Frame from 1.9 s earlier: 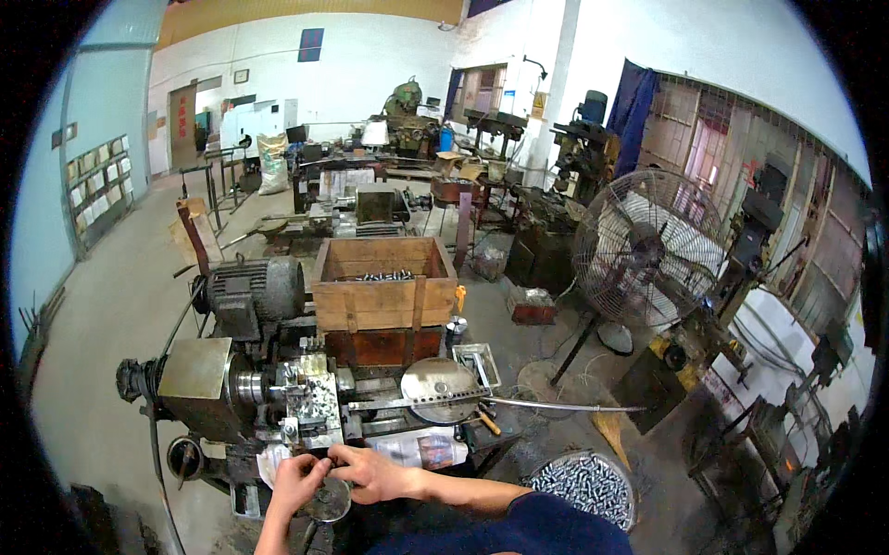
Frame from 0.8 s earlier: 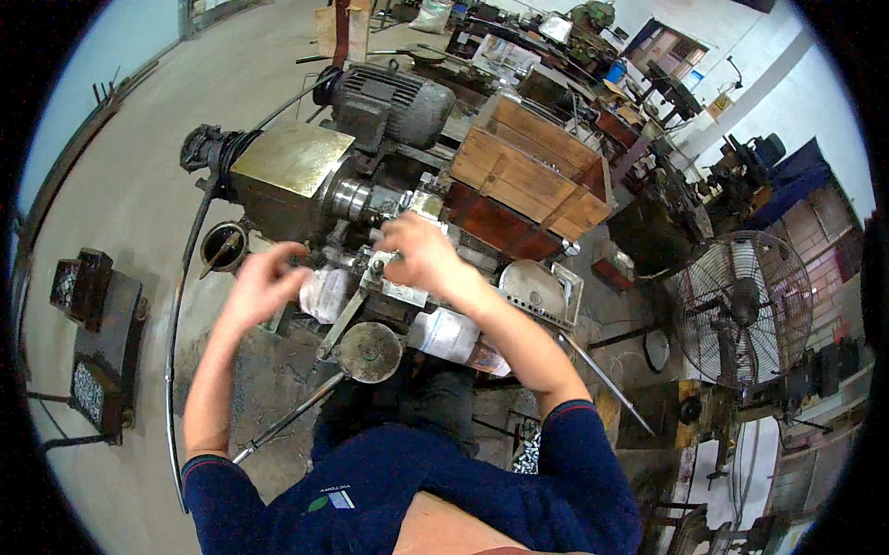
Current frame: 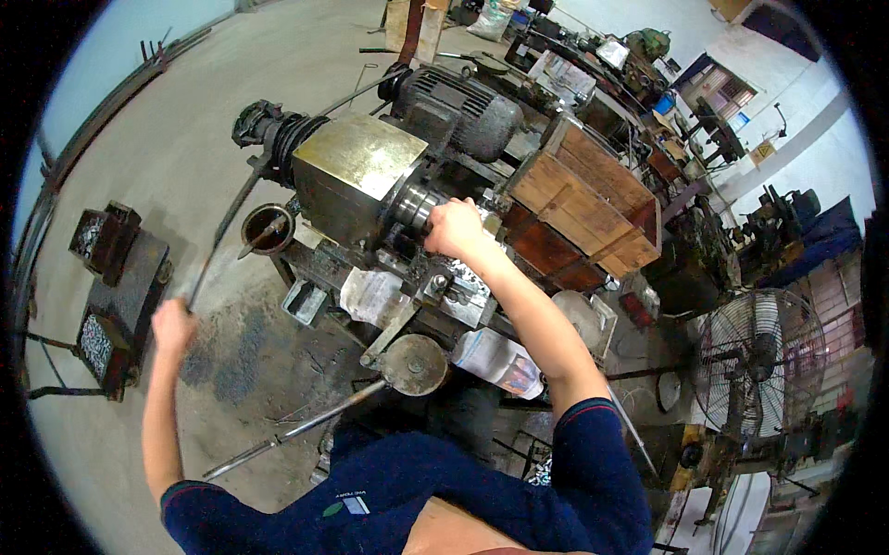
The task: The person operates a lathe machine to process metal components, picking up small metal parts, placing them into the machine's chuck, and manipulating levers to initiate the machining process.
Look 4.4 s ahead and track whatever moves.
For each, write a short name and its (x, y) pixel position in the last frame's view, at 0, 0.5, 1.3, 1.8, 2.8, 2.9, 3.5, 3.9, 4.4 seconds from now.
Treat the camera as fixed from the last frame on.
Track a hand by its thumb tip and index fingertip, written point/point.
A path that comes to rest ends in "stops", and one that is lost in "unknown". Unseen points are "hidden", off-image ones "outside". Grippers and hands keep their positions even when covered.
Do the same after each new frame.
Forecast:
long curved steel lever: (203, 275) (187, 235) (187, 235) (187, 235) (187, 235) (187, 235) (193, 253) (209, 261) (198, 236)
straight steel feed lever: (629, 427) (629, 427) (590, 425) (548, 442) (636, 420) stops
lathe tool carriage: (465, 284) (465, 284) (443, 259) (449, 258) (467, 267) stops
left hand: (181, 314)/(180, 298) (211, 261)/(206, 248) (252, 321)/(249, 311) (262, 322)/(260, 315) (291, 304)/(282, 295) (291, 305)/(282, 295) (185, 290)/(172, 295) (209, 308)/(200, 313) (204, 264)/(201, 272)
right hand: (437, 240)/(441, 231) (465, 264)/(462, 237) (582, 443)/(592, 442) (532, 464)/(533, 461) (612, 370)/(621, 355) (605, 358)/(613, 340) (421, 239)/(421, 228) (476, 224)/(484, 216) (609, 331)/(618, 308)

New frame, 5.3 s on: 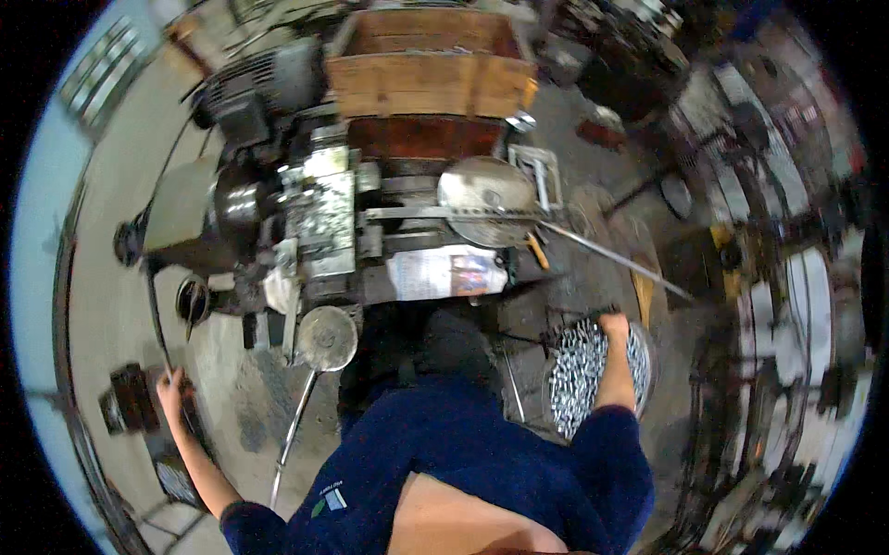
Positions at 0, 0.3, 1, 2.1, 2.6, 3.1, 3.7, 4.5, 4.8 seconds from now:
long curved steel lever: (165, 358) (161, 356) (160, 406) (166, 376) (145, 379) (149, 364) stops
straight steel feed lever: (620, 259) (620, 259) (620, 259) (620, 259) (620, 259) (620, 259) (590, 277) (562, 318) (611, 266)
lathe tool carriage: (322, 215) (322, 215) (322, 215) (322, 215) (322, 215) (322, 215) (342, 214) stops
small metal part: hidden hidden (321, 295) (276, 196) stops
left hand: (177, 364)/(180, 373) (180, 366)/(172, 356) (318, 290)/(329, 306) (183, 401)/(179, 400) (154, 412)/(151, 410) (250, 350)/(239, 340) (237, 382)/(232, 377) (254, 338)/(245, 324) (262, 330)/(256, 337)
right hand: (606, 317)/(612, 322) (591, 304)/(589, 300) (345, 332)/(325, 311) (292, 214)/(290, 203) (293, 213)/(289, 203) (388, 210)/(368, 185) (599, 299)/(607, 295) (564, 343)/(573, 344) (612, 270)/(620, 268)

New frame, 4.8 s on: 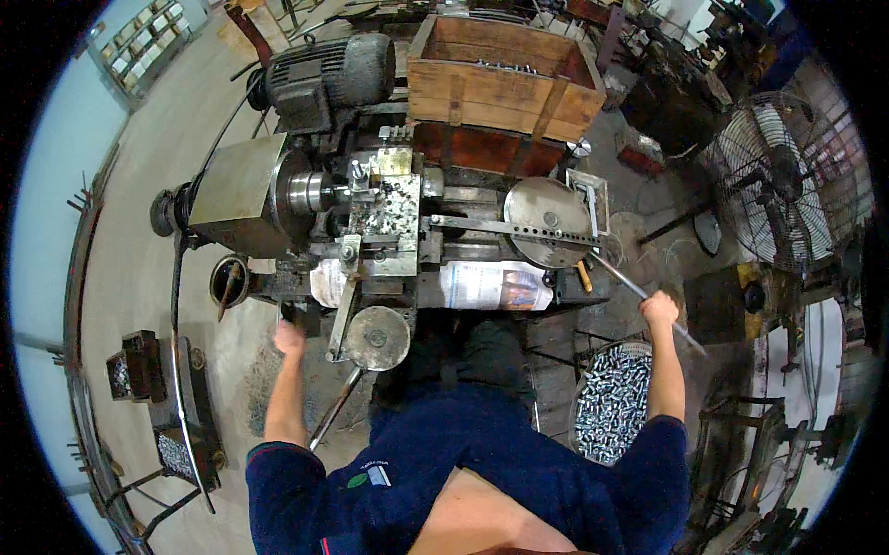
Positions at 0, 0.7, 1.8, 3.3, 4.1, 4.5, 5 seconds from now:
long curved steel lever: (174, 330) (174, 330) (197, 318) (199, 348) (199, 348) (199, 348) (186, 338)
small metal part: hidden hidden hidden (498, 284) (373, 268) (345, 180) (343, 185)
left hand: (296, 318)/(287, 324) (220, 315)/(214, 307) (212, 341)/(213, 346) (322, 284)/(323, 277) (352, 298)/(351, 284) (196, 361)/(182, 350) (189, 395)/(184, 393)
right hand: (647, 303)/(655, 301) (401, 215)/(387, 189) (506, 109)/(507, 69) (521, 325)/(510, 299) (393, 308)/(369, 288) (352, 213)/(351, 199) (346, 214)/(348, 204)

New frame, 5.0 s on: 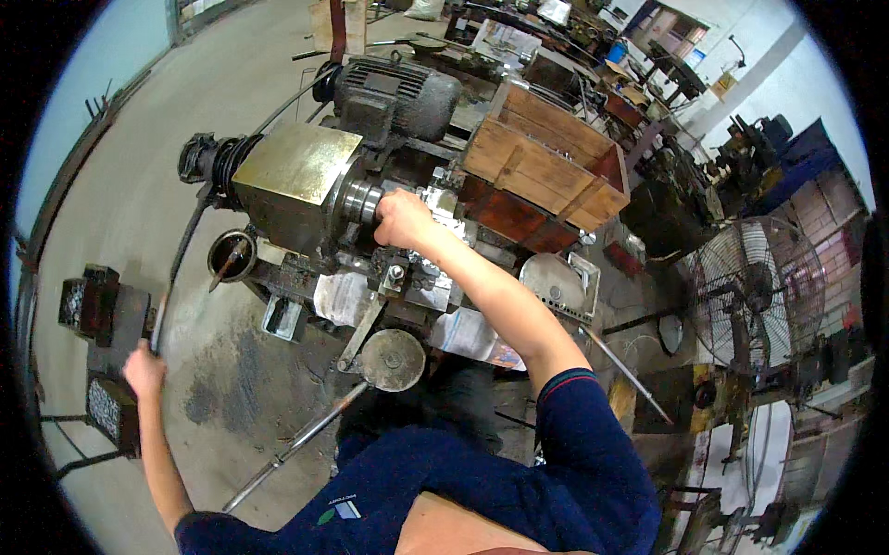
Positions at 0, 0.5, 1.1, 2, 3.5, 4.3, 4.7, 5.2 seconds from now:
long curved steel lever: (164, 298) (156, 289) (156, 289) (156, 289) (181, 301) (174, 274) (168, 277) (188, 325)
straight steel feed lever: (629, 375) (629, 375) (614, 378) (576, 402) (625, 374) stops
lathe tool carriage: (433, 266) (433, 266) (395, 246) (387, 247) (426, 249) stops
left hand: (149, 359)/(144, 355) (233, 319)/(223, 312) (237, 333)/(230, 321) (257, 317)/(249, 300) (192, 353)/(177, 360) (178, 307)/(178, 313) (172, 307)/(171, 311) (339, 279)/(341, 276)
right hand: (380, 234)/(384, 225) (459, 277)/(457, 251) (614, 395)/(621, 390) (582, 431)/(590, 432) (380, 230)/(383, 221) (616, 406)/(620, 402) (566, 420)/(572, 419) (528, 391)/(521, 360)

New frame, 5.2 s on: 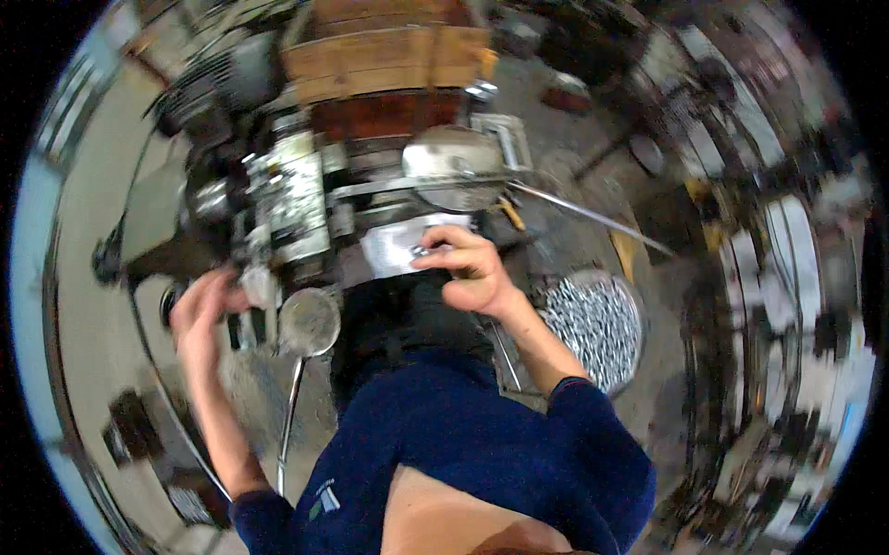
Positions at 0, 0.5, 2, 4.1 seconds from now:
long curved steel lever: (164, 395) (164, 395) (143, 397) (142, 374)
lathe tool carriage: (293, 197) (293, 197) (293, 197) (314, 199)
small metal part: (421, 251) (338, 256) hidden (261, 189)
left hand: (215, 284)/(224, 277) (290, 266)/(308, 278) (153, 438)/(152, 436) (232, 337)/(222, 333)
right hand: (453, 292)/(427, 261) (330, 313)/(306, 290) (259, 199)/(259, 189) (598, 241)/(607, 235)

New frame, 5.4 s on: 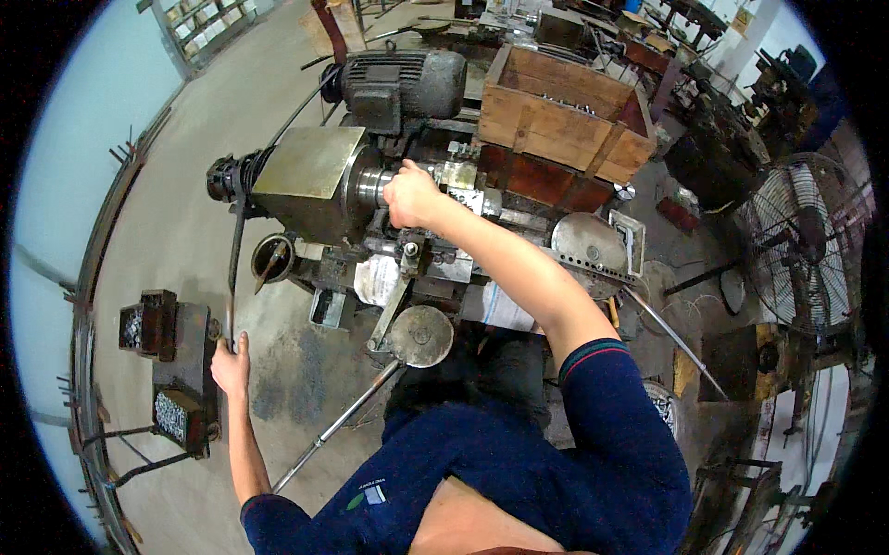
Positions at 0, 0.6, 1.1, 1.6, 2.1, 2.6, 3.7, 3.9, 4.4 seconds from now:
long curved steel lever: (229, 312) (225, 300) (219, 279) (212, 291) (234, 313) stops
small metal part: hidden hidden hidden hidden (497, 296) (438, 282) (406, 187) (403, 186) (409, 190)
left hand: (245, 335)/(229, 344) (241, 318)/(239, 323) (233, 311)/(231, 315) (227, 316)/(226, 317) (422, 279)/(423, 286) (437, 280)/(433, 300) (247, 353)/(235, 349) (245, 354)/(233, 351) (233, 362)/(223, 351)
right hand: (403, 216)/(402, 208) (569, 163)/(569, 125) (643, 410)/(646, 407) (631, 394)/(635, 392) (525, 348)/(508, 308) (460, 332)/(441, 306) (415, 216)/(418, 206) stops

